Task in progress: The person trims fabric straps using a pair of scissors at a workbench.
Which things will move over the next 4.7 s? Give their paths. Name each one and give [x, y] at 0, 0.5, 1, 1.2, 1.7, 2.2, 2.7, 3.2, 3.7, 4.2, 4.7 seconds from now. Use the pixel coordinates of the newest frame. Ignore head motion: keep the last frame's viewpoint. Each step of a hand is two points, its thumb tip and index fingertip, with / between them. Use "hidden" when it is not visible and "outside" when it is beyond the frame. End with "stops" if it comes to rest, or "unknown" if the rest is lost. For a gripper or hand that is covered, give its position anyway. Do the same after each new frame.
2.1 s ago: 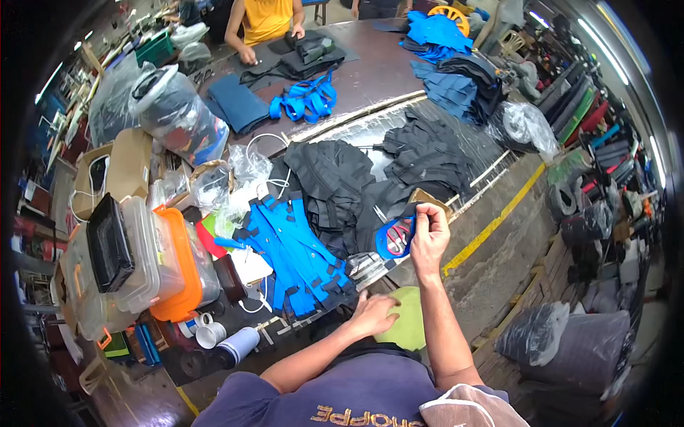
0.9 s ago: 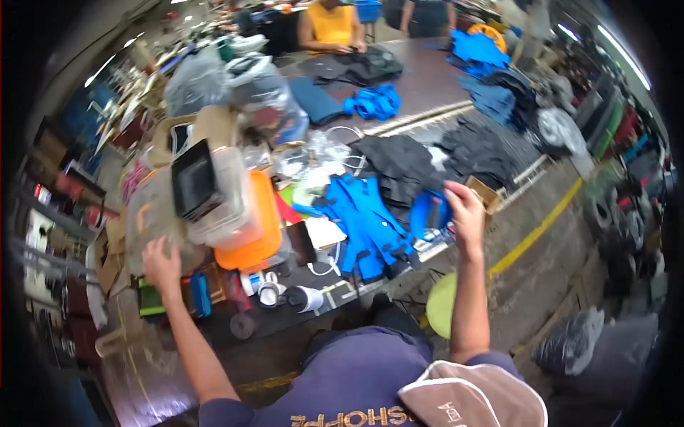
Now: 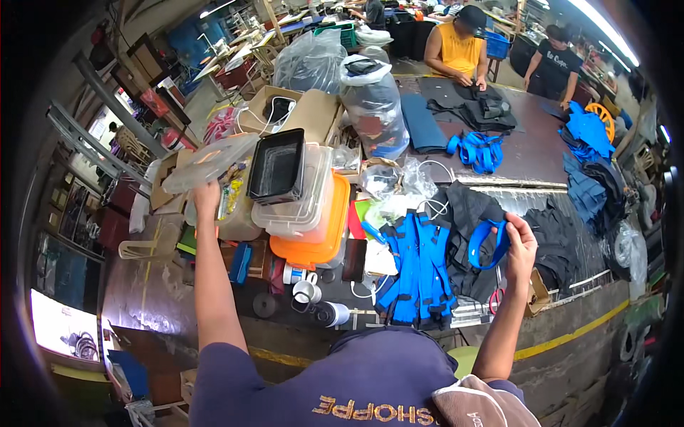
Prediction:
blue strap with black ends: [488, 240] [487, 241] [486, 248] [487, 247] [447, 243] [448, 243] [465, 250] [482, 258] [475, 249] [467, 241] [465, 247]
clear plastic container lid: [212, 162] [221, 171] [214, 169] [217, 166] [214, 169] [219, 172] [217, 168] [209, 166] [207, 174] [234, 171] [234, 171]
strip of yellow and green snack packets: [232, 194] [233, 196] [233, 196] [234, 198] [235, 199] [236, 200] [228, 198] [207, 206] [191, 221] [215, 229] [184, 176]
left hand: [208, 171]/[205, 170] [242, 183]/[236, 181] [230, 181]/[229, 187] [230, 178]/[232, 182] [238, 185]/[235, 186] [217, 201]/[206, 197] [210, 215]/[205, 207] [175, 214]/[172, 214] [156, 220]/[168, 214] [181, 229]/[188, 228] [139, 165]/[136, 153]
right hand: [509, 224]/[507, 215] [505, 227]/[502, 219] [504, 231]/[501, 222] [503, 237]/[502, 224] [449, 239]/[447, 229] [453, 239]/[450, 231] [475, 240]/[472, 231] [495, 247]/[495, 236] [489, 235]/[487, 226] [468, 227]/[463, 217] [469, 233]/[466, 224]

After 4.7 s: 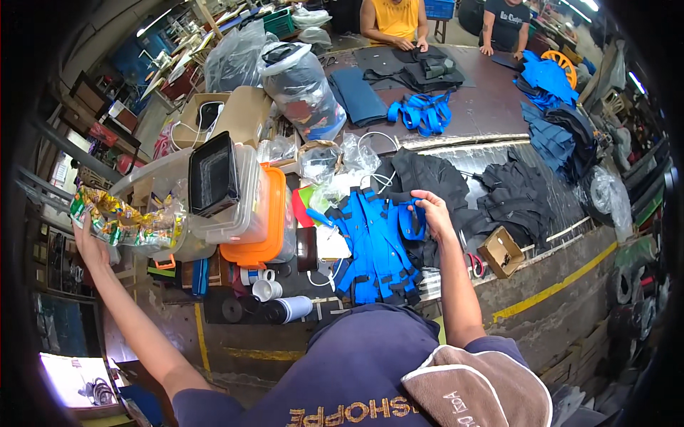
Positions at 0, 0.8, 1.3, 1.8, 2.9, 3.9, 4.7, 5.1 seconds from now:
strip of yellow and green snack packets: [115, 217] [143, 210] [156, 223] [160, 224] [150, 219] [157, 225] [147, 239] [147, 239]
left hand: [86, 212]/[82, 202] [131, 200]/[131, 189] [140, 221]/[142, 221] [146, 243]/[144, 234] [137, 228]/[139, 228] [154, 208]/[132, 192] [386, 253]/[382, 241] [409, 220]/[392, 203]
right hand: [416, 202]/[411, 193] [415, 212]/[413, 204] [460, 157]/[465, 144] [620, 269]/[618, 271] [283, 282]/[250, 246] [452, 237]/[452, 223] [431, 276]/[429, 273] [458, 266]/[465, 263]

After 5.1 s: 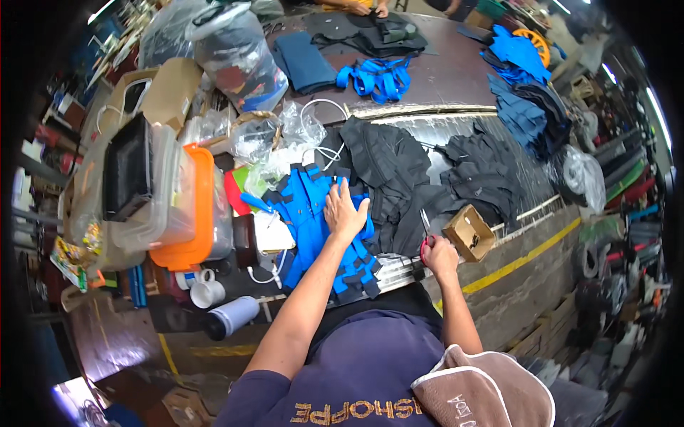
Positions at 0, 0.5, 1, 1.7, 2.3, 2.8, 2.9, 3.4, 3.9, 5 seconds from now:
blue strap with black ends: [361, 215] [364, 210] [414, 241] [429, 249] [422, 240] [395, 210] [393, 216] [403, 235] [414, 241] [414, 246]
pink-handled scissors: [429, 240] [429, 241] [435, 244] [449, 216] [453, 221] [436, 245] [429, 255] [423, 254] [425, 249] [428, 250]
left hand: [365, 201]/[345, 181] [350, 190]/[348, 186] [408, 212]/[403, 202] [431, 241]/[431, 219] [423, 223]/[415, 217] [396, 197]/[386, 192] [395, 196]/[384, 190] [405, 207]/[403, 208] [417, 215]/[413, 220] [420, 224]/[415, 230]
right hand: [424, 250]/[432, 247] [429, 251]/[440, 242] [431, 252]/[430, 245] [431, 226]/[433, 211] [434, 230]/[438, 213] [425, 253]/[427, 245] [419, 260]/[419, 252] [413, 259]/[413, 255] [414, 254]/[415, 250] [415, 253]/[418, 250]

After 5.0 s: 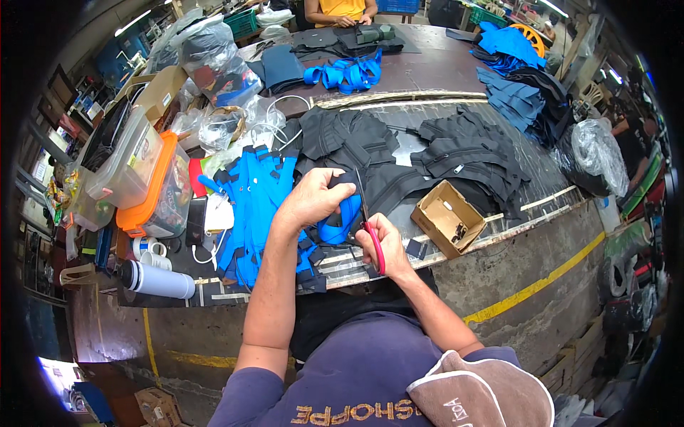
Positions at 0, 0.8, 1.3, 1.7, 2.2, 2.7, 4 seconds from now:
blue strap with black ends: [339, 211] [341, 210] [332, 214] [336, 215] [344, 225] [346, 225] [339, 226]
pink-handled scissors: [369, 225] [380, 182] [383, 205] [363, 255] [365, 249] [363, 249] [361, 241]
left hand: [353, 187]/[349, 197] [328, 185]/[331, 172] [325, 196]/[344, 188] [326, 203]/[343, 184] [338, 216]/[355, 190] [339, 223]/[359, 188] [336, 217]/[352, 170]
right hand: [354, 231]/[364, 232] [358, 195]/[371, 182] [371, 212]/[378, 209] [358, 265]/[362, 264] [357, 258]/[362, 257] [355, 262]/[363, 257] [353, 249]/[359, 248]

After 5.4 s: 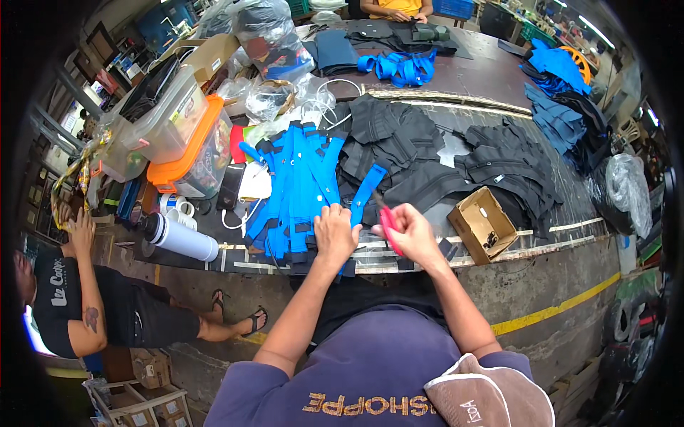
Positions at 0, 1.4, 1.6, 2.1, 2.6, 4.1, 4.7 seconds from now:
blue strap with black ends: [364, 194] [358, 188] [359, 188] [352, 188] [347, 190] [367, 154] [358, 169]
pink-handled scissors: [386, 218] [157, 232] [150, 229] [160, 231] [156, 234] [415, 203] [395, 194]
left hand: [358, 225]/[349, 218] [357, 204]/[362, 199] [360, 203]/[364, 200] [355, 208]/[359, 186] [351, 199]/[353, 174] [359, 136]/[363, 111] [363, 162]/[370, 139]
right hand: [377, 228]/[390, 222] [174, 249]/[168, 224] [165, 246]/[163, 234] [176, 255]/[168, 232] [176, 261]/[166, 236] [389, 216]/[403, 201] [367, 210]/[381, 197]

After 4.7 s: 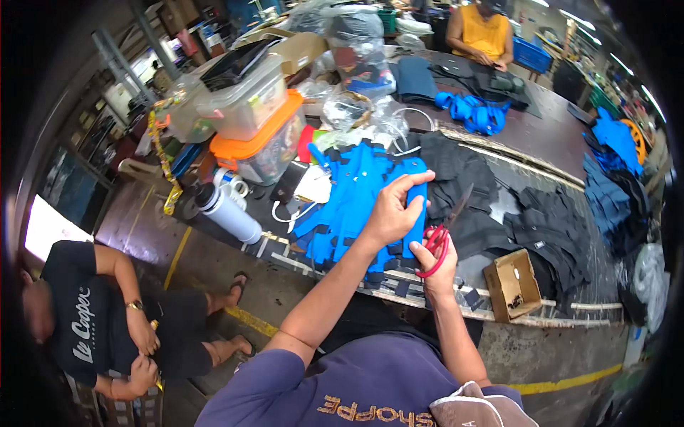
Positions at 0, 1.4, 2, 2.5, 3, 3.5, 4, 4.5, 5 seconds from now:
pink-handled scissors: [440, 235] [473, 329] [306, 285] [389, 299] [461, 284] [473, 265] [466, 278] [478, 294] [480, 267]
tangled bunch of blue straps: [472, 112] [472, 112] [472, 112] [472, 112] [472, 112] [472, 112] [467, 110] [480, 143] [474, 170]
left hand: [420, 198]/[431, 178] [376, 206]/[359, 172] [365, 202]/[366, 169] [363, 204]/[366, 170] [441, 223]/[452, 196] [456, 203]/[456, 195] [459, 116]/[452, 112] [475, 217]/[473, 218] [482, 160]/[483, 151]
right hand: [411, 243]/[427, 234] [460, 336]/[472, 333] [309, 299]/[330, 278] [385, 319]/[396, 307] [453, 298]/[460, 286] [467, 274]/[476, 266] [458, 287]/[469, 278] [469, 294]/[479, 287] [475, 272]/[481, 266]

